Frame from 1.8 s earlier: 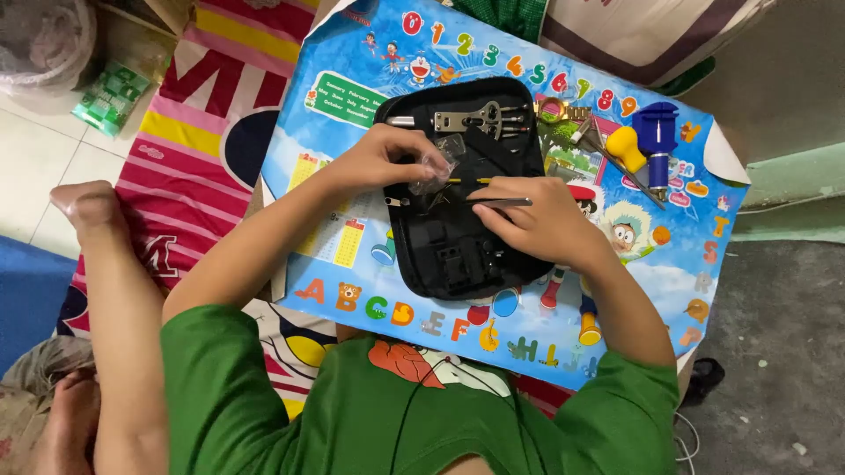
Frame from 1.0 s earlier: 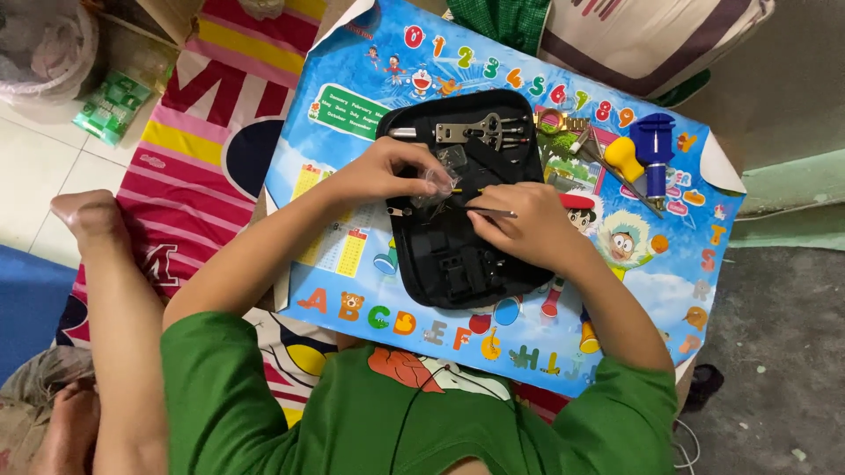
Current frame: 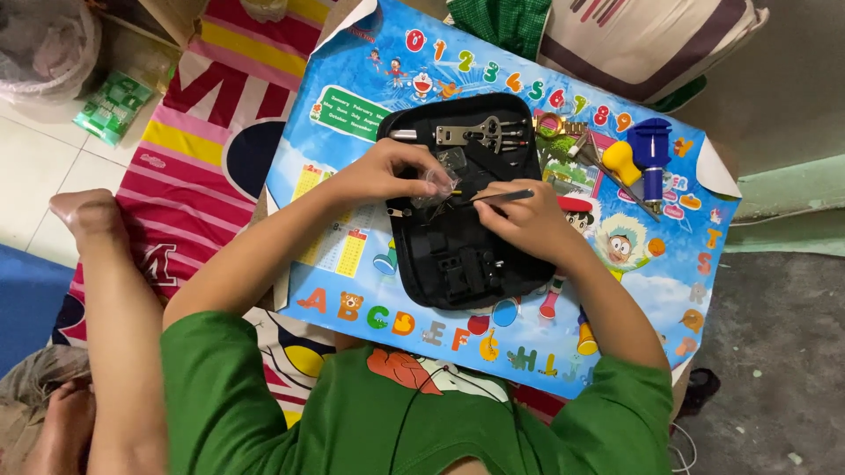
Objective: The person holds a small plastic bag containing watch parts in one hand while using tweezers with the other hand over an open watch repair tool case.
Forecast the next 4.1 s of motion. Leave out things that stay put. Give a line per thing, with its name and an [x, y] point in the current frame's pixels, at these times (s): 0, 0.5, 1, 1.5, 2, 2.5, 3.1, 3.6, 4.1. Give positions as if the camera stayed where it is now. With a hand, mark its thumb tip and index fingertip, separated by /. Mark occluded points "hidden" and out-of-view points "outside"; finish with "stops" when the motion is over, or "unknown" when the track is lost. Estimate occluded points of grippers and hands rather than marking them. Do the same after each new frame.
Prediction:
metal tweezers: [496, 199] [546, 179] [538, 185] [520, 186] [506, 206] [491, 201] [497, 207] [488, 207] [493, 190]
right hand: [472, 197]/[478, 208] [522, 179]/[513, 193] [513, 180]/[495, 186] [500, 185]/[482, 191] [483, 204]/[484, 209] [471, 204]/[485, 206] [475, 205]/[475, 202] [470, 207]/[469, 201] [476, 196]/[469, 197]

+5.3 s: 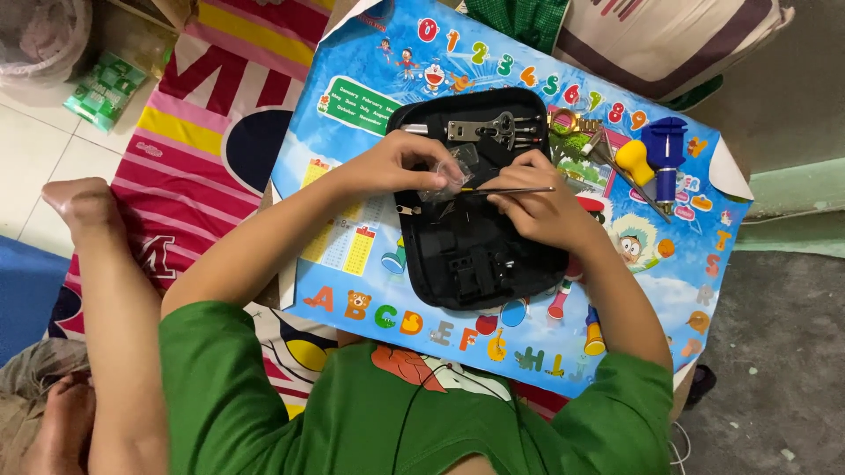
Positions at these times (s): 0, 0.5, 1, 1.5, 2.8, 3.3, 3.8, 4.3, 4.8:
metal tweezers: [508, 190] [498, 200] [497, 205] [495, 206] [546, 190] [579, 187] [549, 183] [528, 181] [553, 195]
left hand: [448, 183]/[460, 175] [449, 185]/[461, 178] [451, 186]/[464, 180] [451, 186]/[463, 181] [451, 201]/[466, 193] [449, 194]/[464, 187] stops
right hand: [484, 195]/[485, 198] [476, 199]/[474, 200] [475, 204]/[478, 209] [474, 204]/[476, 208] [521, 194]/[502, 196] [554, 185]/[538, 153] [520, 199]/[536, 195] [513, 193]/[527, 193] [528, 198]/[545, 216]

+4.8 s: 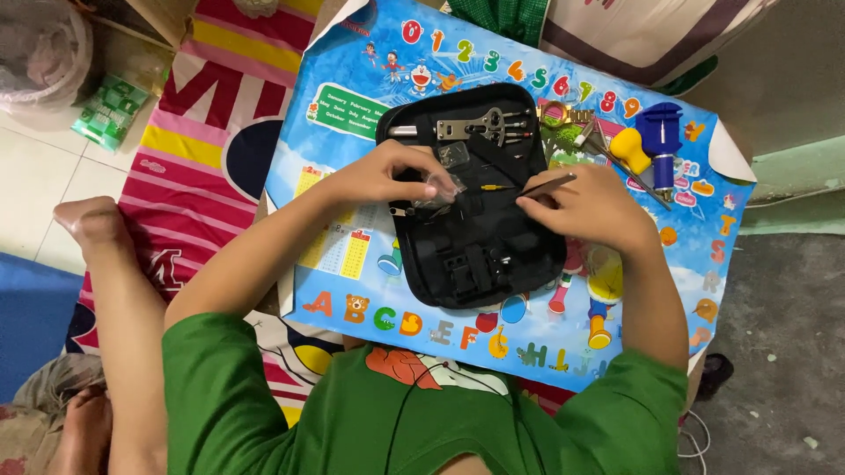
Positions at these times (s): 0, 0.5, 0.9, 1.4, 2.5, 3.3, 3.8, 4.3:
metal tweezers: [544, 189] [552, 187] [554, 187] [552, 189] [530, 206] [530, 200] [503, 204] [496, 210]
right hand: [519, 193]/[538, 210] [530, 199]/[525, 197] [531, 204]/[521, 192] [527, 202]/[518, 196] [510, 213]/[515, 209] [495, 203]/[504, 210] [477, 207]/[485, 215] [473, 209]/[487, 223]

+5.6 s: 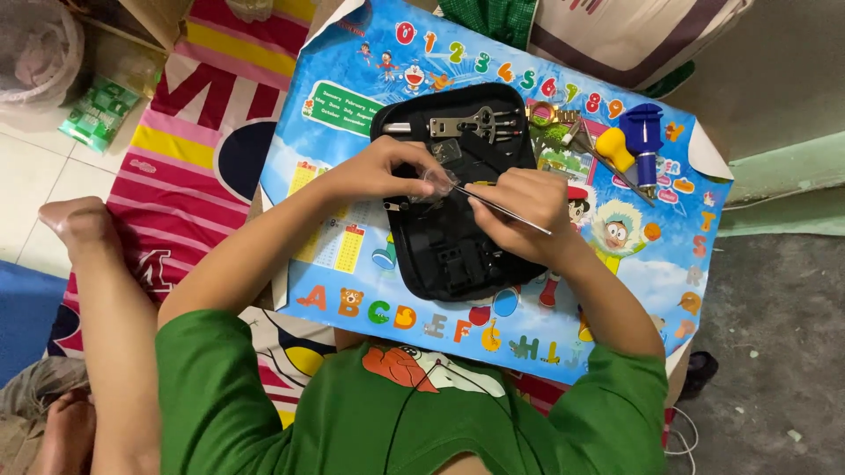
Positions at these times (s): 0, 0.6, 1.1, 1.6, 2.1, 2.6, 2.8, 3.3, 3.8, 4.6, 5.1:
metal tweezers: [502, 210] [495, 211] [506, 198] [506, 194] [501, 197] [498, 200] [501, 202] [526, 191] [542, 171] [506, 198] [510, 222]
right hand: [470, 197]/[462, 194] [461, 196]/[456, 198] [468, 192]/[463, 198] [469, 184]/[463, 195] [460, 190]/[461, 200] [461, 189]/[460, 200] [463, 190]/[462, 204] [484, 185]/[485, 194] [496, 172]/[500, 186] [465, 194]/[477, 206] [470, 212]/[495, 219]

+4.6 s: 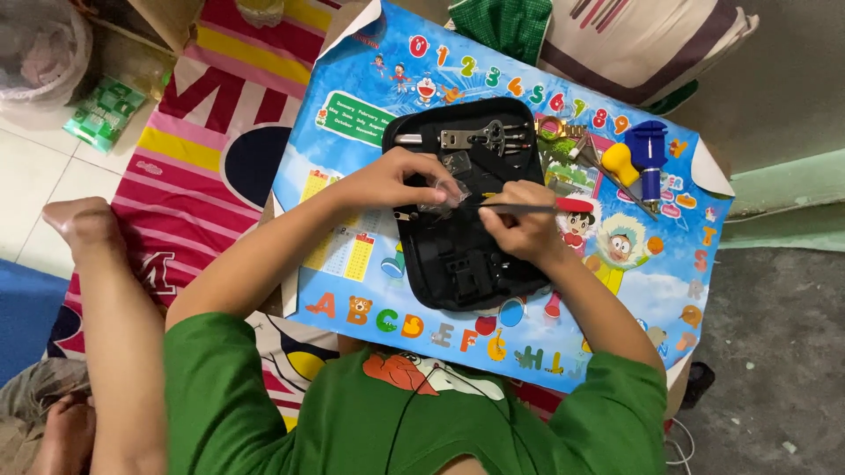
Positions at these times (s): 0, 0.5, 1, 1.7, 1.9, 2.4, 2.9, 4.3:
small clear plastic parts bag: [446, 194] [443, 195] [444, 189] [444, 190] [442, 188] [437, 180] stops
metal tweezers: [518, 207] [521, 231] [529, 226] [525, 208] [521, 209] [494, 215] stops
left hand: [448, 203]/[460, 198] [449, 201]/[458, 196] [451, 195]/[460, 192] [449, 194]/[460, 191] [448, 192]/[458, 189] [446, 179]/[457, 178] [441, 169]/[453, 170] [445, 175]/[456, 174]
right hand: [477, 203]/[487, 215] [482, 221]/[505, 228] [495, 213]/[519, 229] [491, 198]/[505, 218] [489, 197]/[504, 222] [463, 208]/[475, 215] stops

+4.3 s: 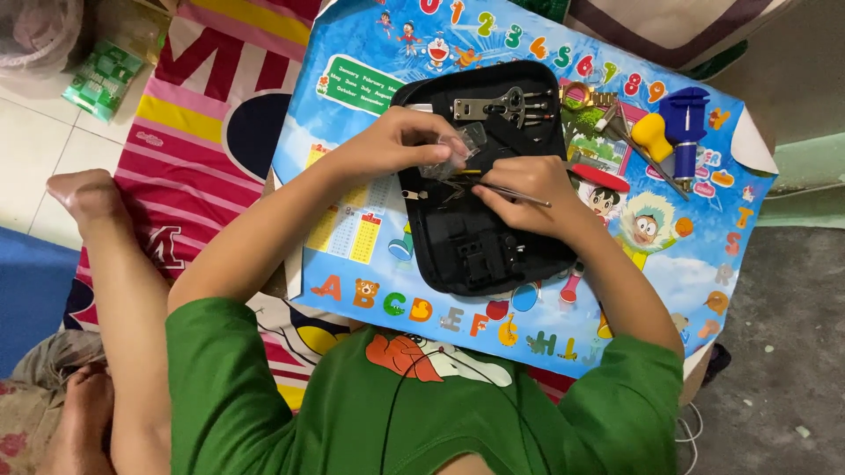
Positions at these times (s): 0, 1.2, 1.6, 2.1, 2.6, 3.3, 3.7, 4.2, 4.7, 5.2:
small clear plastic parts bag: [449, 154] [451, 156] [454, 172] [454, 171] [447, 156] stops
metal tweezers: [504, 191] [552, 196] [558, 179] [559, 179] [518, 199] [560, 187] [544, 187] [555, 189] [511, 197] [510, 196]
left hand: [456, 154]/[468, 152] [458, 159]/[471, 157] [457, 184]/[471, 171] [457, 182]/[470, 170] [448, 160]/[463, 149] stops
right hand: [476, 183]/[489, 194] [510, 190]/[525, 218] [522, 169]/[522, 199] [518, 171]/[525, 202] [491, 180]/[517, 201] [512, 171]/[527, 202] [518, 163]/[504, 188] [523, 173]/[518, 197] [480, 182]/[503, 199] [481, 186]/[501, 200]

